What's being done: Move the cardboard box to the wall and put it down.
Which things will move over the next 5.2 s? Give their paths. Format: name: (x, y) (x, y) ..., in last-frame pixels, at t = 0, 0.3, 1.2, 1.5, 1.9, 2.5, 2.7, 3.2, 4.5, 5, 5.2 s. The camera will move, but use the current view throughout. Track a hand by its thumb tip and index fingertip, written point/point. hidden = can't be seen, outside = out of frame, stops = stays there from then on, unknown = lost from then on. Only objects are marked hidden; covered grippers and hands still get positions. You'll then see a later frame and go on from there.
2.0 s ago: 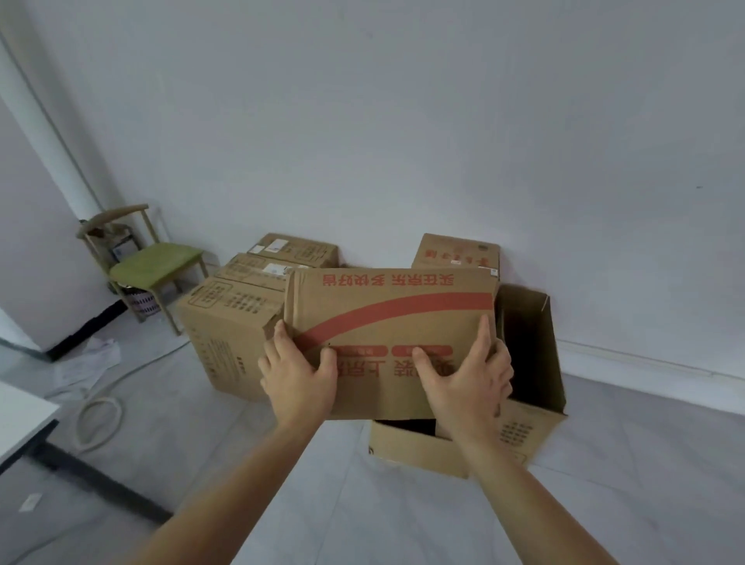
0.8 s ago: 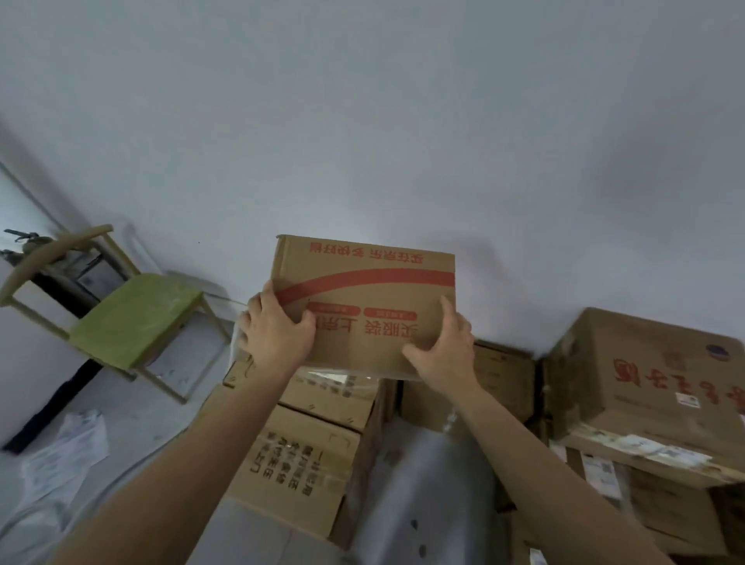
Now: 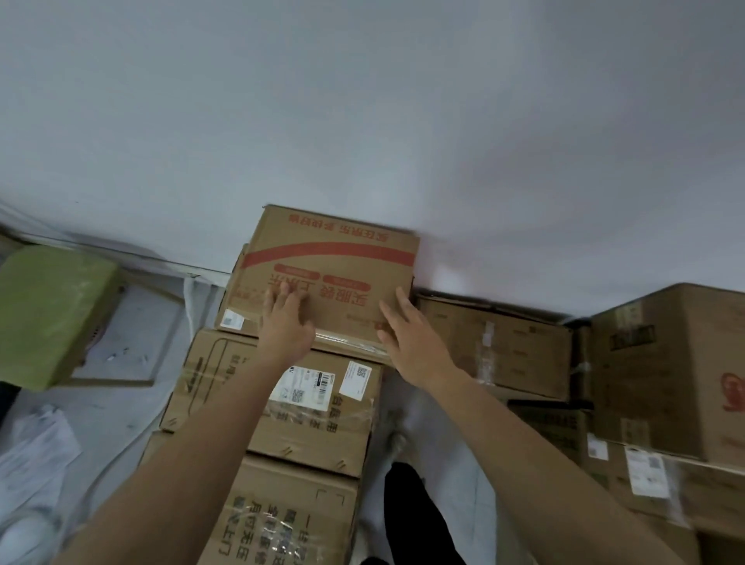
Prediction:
left hand: (305, 323)/(304, 294) (292, 274)/(294, 292) unknown
right hand: (379, 328)/(385, 299) (414, 288)/(419, 270) unknown

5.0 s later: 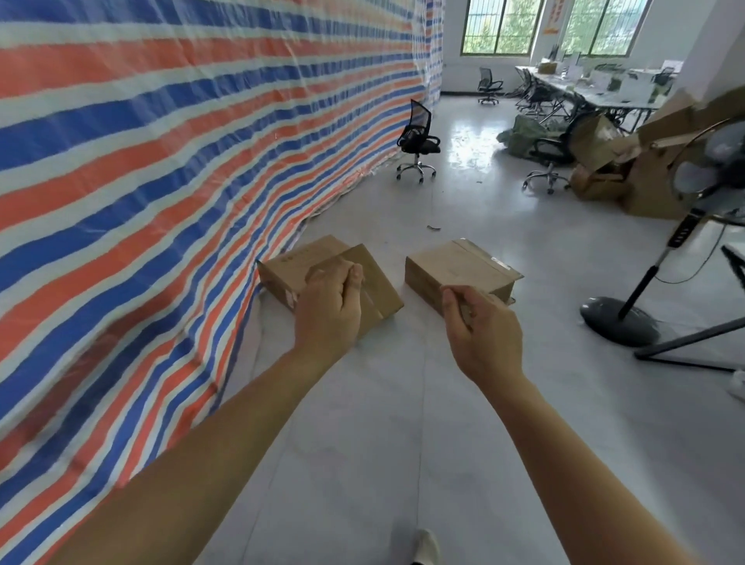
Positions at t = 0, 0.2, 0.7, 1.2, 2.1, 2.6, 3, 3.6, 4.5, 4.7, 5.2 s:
taped cardboard box with line drawing: (370, 289) (370, 289) (370, 289) (370, 289) (351, 287) (349, 290) (348, 290) (321, 232) (226, 279) (160, 387) outside
left hand: (354, 266)/(360, 284) (376, 212)/(379, 223) (339, 162)/(342, 167) (333, 159)/(336, 167) (317, 248)/(310, 254) (313, 262)/(314, 268) (317, 256)/(318, 269) (284, 204)/(281, 215) (220, 275)/(225, 301) (171, 421)/(183, 448) unknown
right hand: (451, 291)/(445, 291) (448, 228)/(443, 233) (386, 172)/(383, 177) (374, 164)/(372, 170) (350, 242)/(358, 237) (354, 235)/(370, 239) (369, 243)/(375, 248) (343, 185)/(354, 193) (276, 221)/(270, 212) (223, 287)/(202, 268) outside

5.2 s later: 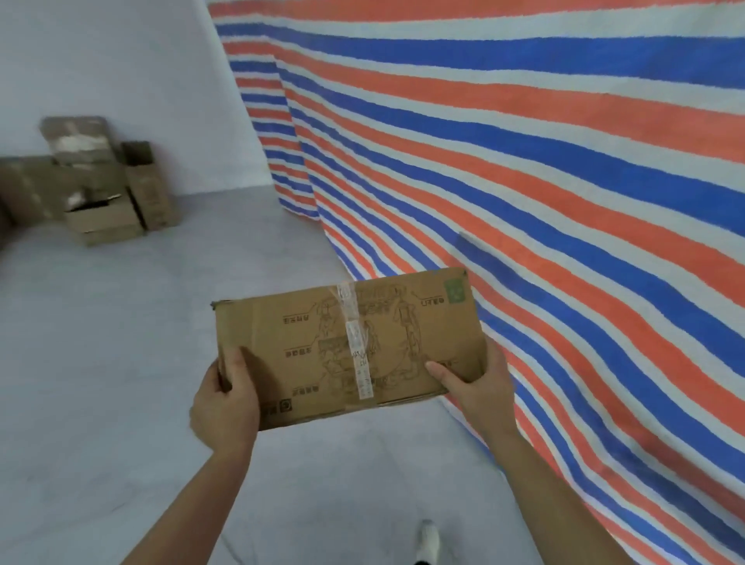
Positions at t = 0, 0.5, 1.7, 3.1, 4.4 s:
taped cardboard box with line drawing: (352, 346) (204, 260) (15, 136) outside (1, 170)
left hand: (225, 350)/(240, 366) (110, 252)/(115, 264) outside outside outside
right hand: (428, 360)/(470, 326) (257, 246)/(278, 229) (51, 99)/(76, 112) outside/(10, 115) (11, 145)/(32, 154)

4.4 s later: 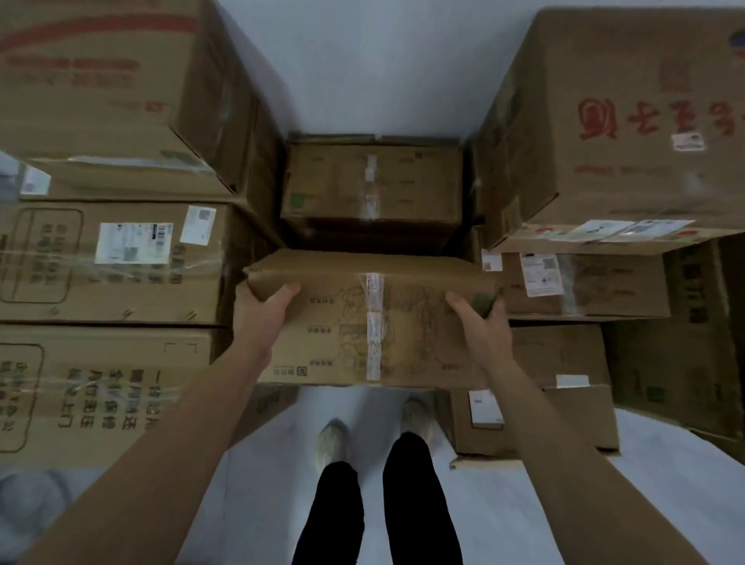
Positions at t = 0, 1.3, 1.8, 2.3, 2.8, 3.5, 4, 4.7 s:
taped cardboard box with line drawing: (375, 320) (366, 277) (366, 277) hidden hidden hidden hidden hidden
left hand: (296, 281)/(264, 276) (317, 197)/(307, 236) unknown
right hand: (449, 290)/(483, 286) (500, 243)/(503, 237) unknown

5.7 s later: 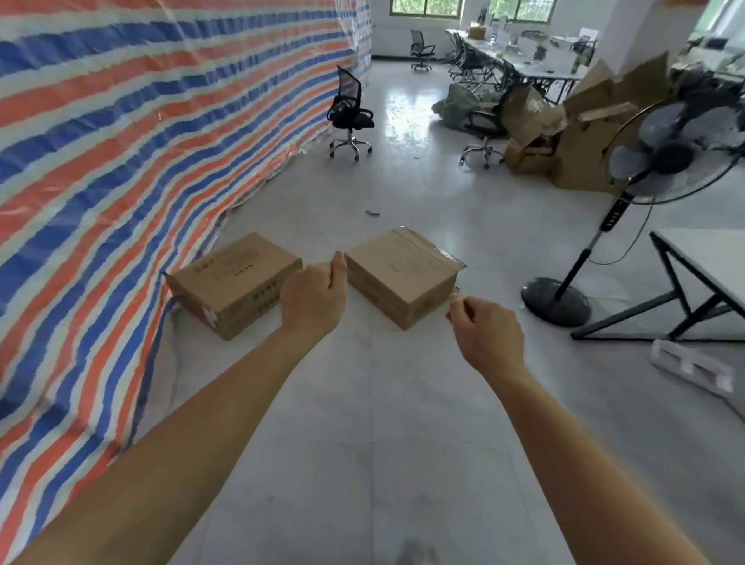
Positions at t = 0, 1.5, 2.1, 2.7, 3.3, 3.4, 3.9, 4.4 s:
open cardboard box with black text: (403, 275) (403, 275) (403, 275) (405, 265) (371, 249) (361, 256) (369, 255) (338, 217)
left hand: (339, 251)/(334, 297) (427, 143)/(428, 150) (418, 247)/(420, 254) (413, 257)/(406, 267) (391, 241)/(384, 242) (386, 250)/(376, 252) (373, 241)/(361, 243) (354, 197)/(342, 200)
right hand: (459, 294)/(458, 326) (458, 166)/(462, 172) (447, 257)/(455, 256) (447, 248)/(450, 250) (428, 252)/(418, 253) (427, 247)/(423, 246) (420, 234)/(422, 236) (395, 173)/(391, 171)

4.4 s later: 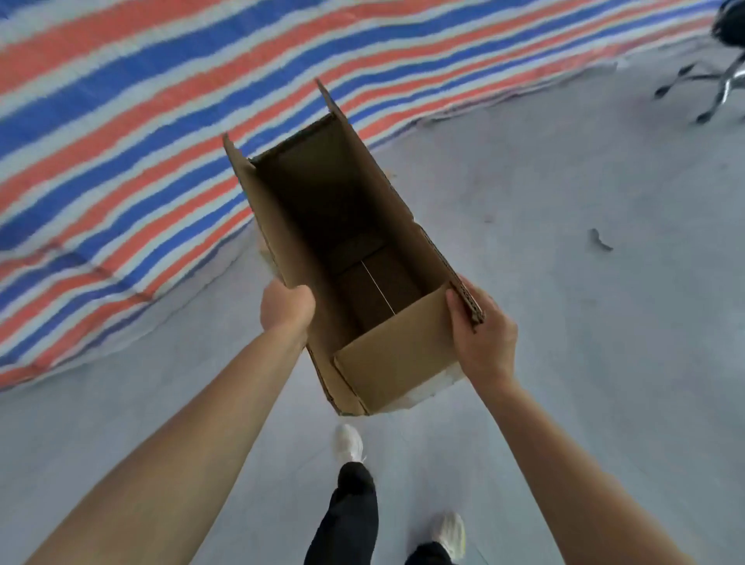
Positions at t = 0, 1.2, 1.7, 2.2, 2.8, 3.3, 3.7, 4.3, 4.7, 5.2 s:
open cardboard box with black text: (355, 262) outside hidden hidden hidden hidden hidden hidden hidden hidden
right hand: (451, 295)/(454, 277) outside unknown

